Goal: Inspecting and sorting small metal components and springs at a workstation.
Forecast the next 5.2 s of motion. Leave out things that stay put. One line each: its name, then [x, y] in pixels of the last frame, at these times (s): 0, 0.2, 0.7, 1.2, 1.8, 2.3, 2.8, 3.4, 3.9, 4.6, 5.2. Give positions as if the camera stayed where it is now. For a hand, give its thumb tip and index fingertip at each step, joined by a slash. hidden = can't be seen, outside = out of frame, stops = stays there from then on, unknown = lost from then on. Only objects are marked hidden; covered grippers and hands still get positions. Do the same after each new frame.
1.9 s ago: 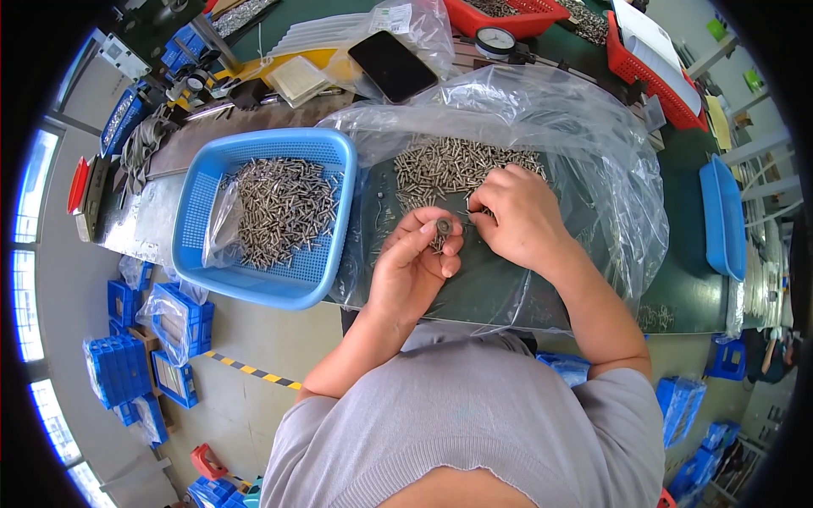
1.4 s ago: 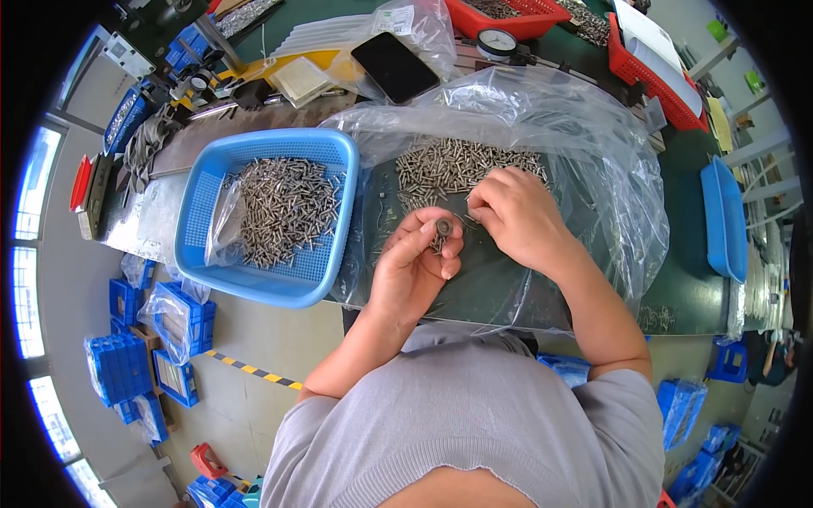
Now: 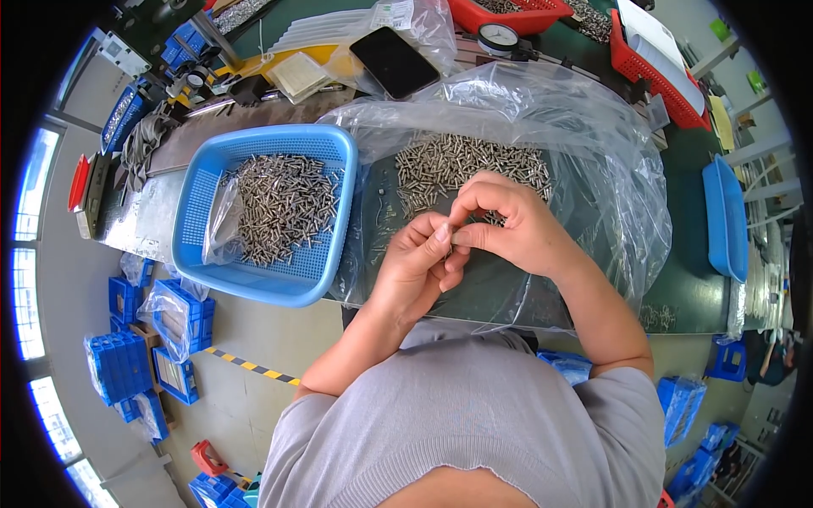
small metal pin: hidden hidden hidden hidden hidden hidden [463, 205] [450, 222] hidden hidden hidden
left hand: [440, 222]/[456, 228] [439, 218]/[457, 222] [427, 215]/[448, 213] [428, 217]/[445, 215] [437, 219]/[453, 222] [428, 215]/[451, 213] [429, 216]/[450, 212] [430, 218]/[445, 216] [435, 217]/[451, 225] [427, 214]/[450, 209] [429, 215]/[448, 213]
right hand: [459, 236]/[467, 221] [463, 230]/[474, 216] [482, 201]/[480, 192] [476, 203]/[483, 197] [458, 230]/[465, 217] [475, 198]/[478, 193] [472, 205]/[477, 198] [463, 219]/[458, 217] [454, 235]/[457, 223] [496, 219]/[494, 207] [479, 205]/[482, 197]

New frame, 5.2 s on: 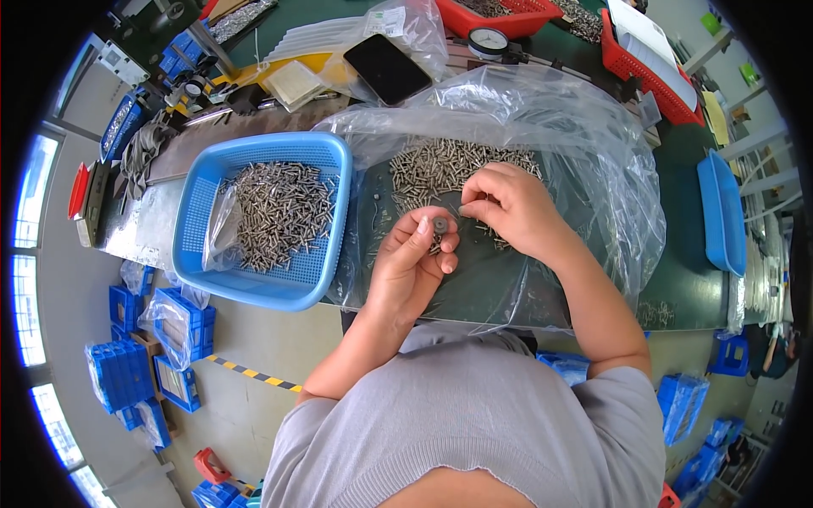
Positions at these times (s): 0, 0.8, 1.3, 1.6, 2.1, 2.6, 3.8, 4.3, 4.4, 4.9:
small metal pin: [460, 212] [447, 228] hidden hidden hidden hidden hidden hidden hidden hidden
right hand: [473, 207]/[475, 199] [456, 222]/[457, 222] [451, 236]/[454, 221] [465, 218]/[469, 212] [475, 207]/[475, 199] [465, 204]/[461, 194] [447, 223]/[455, 222] [448, 227]/[453, 214] [455, 221]/[459, 211] [464, 208]/[463, 198]

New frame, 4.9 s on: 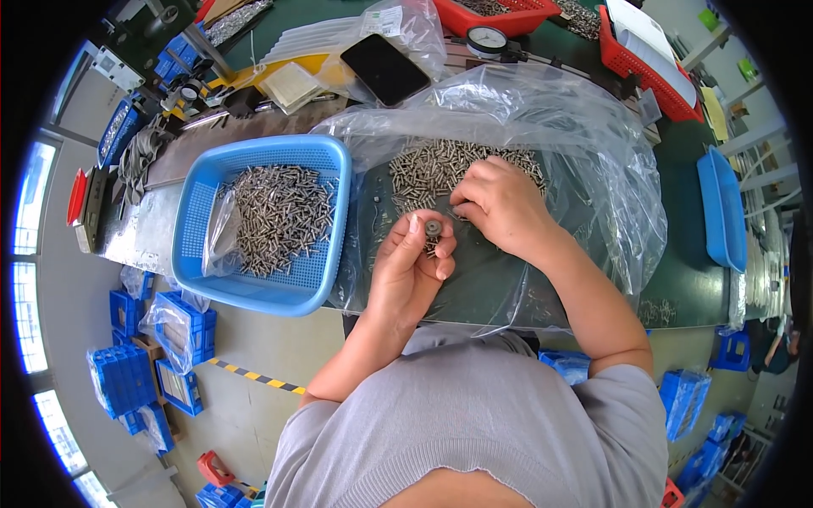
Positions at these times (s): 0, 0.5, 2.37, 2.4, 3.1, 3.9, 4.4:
small metal pin: hidden hidden [457, 213] [457, 213] [443, 226] hidden hidden
left hand: [410, 218]/[436, 217] [416, 218]/[435, 223] [424, 226]/[437, 219] [424, 226]/[437, 219] [427, 225]/[440, 223] [411, 214]/[437, 214] [419, 219]/[438, 217]
right hand: [465, 209]/[464, 199] [452, 217]/[458, 209] [473, 213]/[472, 203] [473, 213]/[472, 202] [456, 227]/[461, 223] [463, 226]/[468, 215] [469, 231]/[472, 222]

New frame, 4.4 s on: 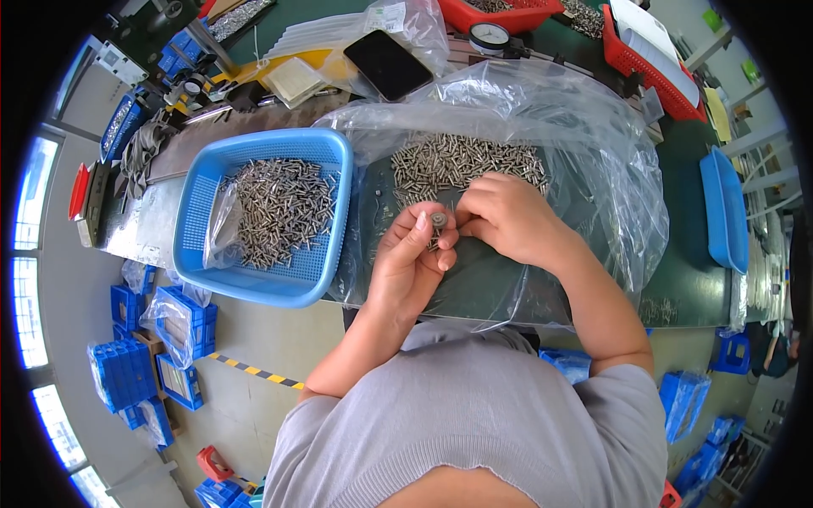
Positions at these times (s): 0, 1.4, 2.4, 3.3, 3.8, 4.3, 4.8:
small metal pin: hidden hidden [466, 209] [445, 223] hidden hidden hidden
right hand: [469, 225]/[473, 217] [455, 228]/[445, 213] [482, 210]/[483, 203] [452, 227]/[459, 216] [467, 220]/[467, 211] [478, 204]/[478, 197] [465, 220]/[463, 216]

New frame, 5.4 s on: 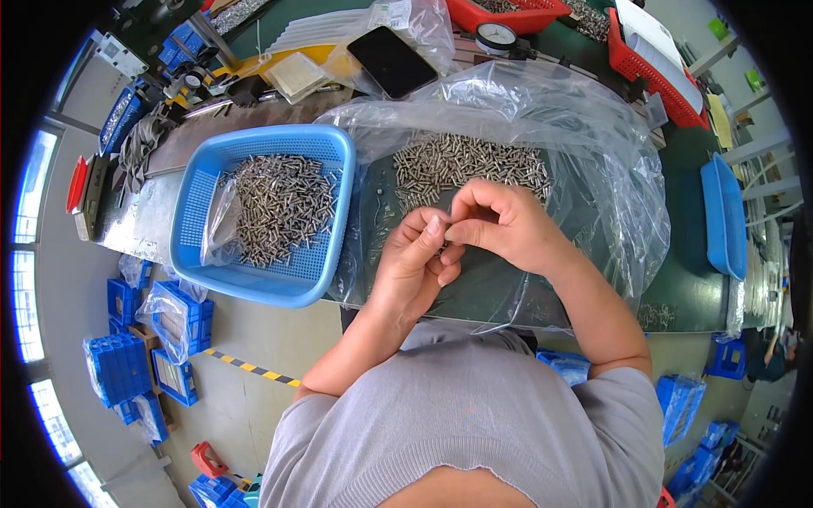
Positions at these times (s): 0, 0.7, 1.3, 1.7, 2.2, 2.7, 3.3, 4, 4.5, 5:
small metal pin: hidden [481, 214] [460, 216] [448, 223] hidden hidden hidden hidden hidden hidden
right hand: [452, 231]/[460, 227] [494, 216]/[493, 208] [470, 212]/[476, 210] [456, 229]/[460, 219] [464, 228]/[471, 217] [489, 222]/[491, 213] [461, 229]/[466, 223] [479, 207]/[477, 198] [484, 215]/[489, 209] [485, 215]/[492, 208]

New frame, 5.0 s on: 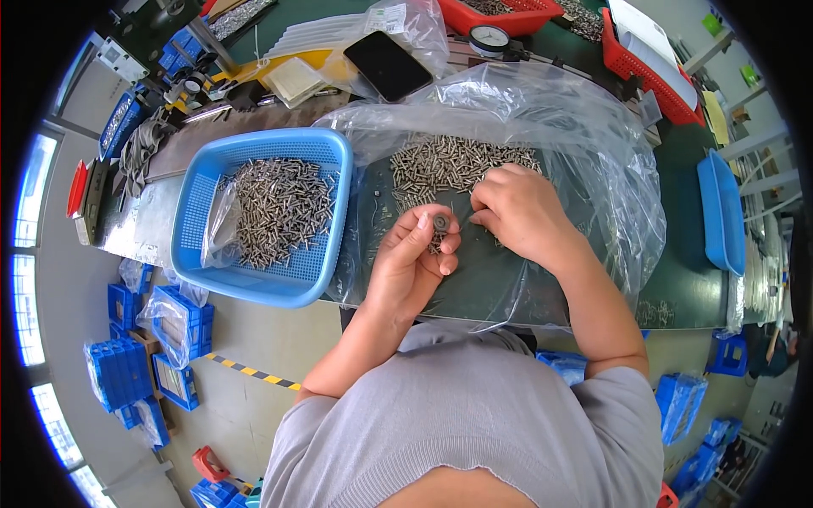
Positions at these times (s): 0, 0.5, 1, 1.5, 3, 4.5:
small metal pin: hidden [461, 211] [445, 220] hidden hidden hidden
right hand: [481, 215]/[488, 209] [467, 213]/[472, 212] [453, 218]/[459, 220] [453, 223]/[458, 212] [455, 219]/[464, 217] [476, 194]/[479, 189]

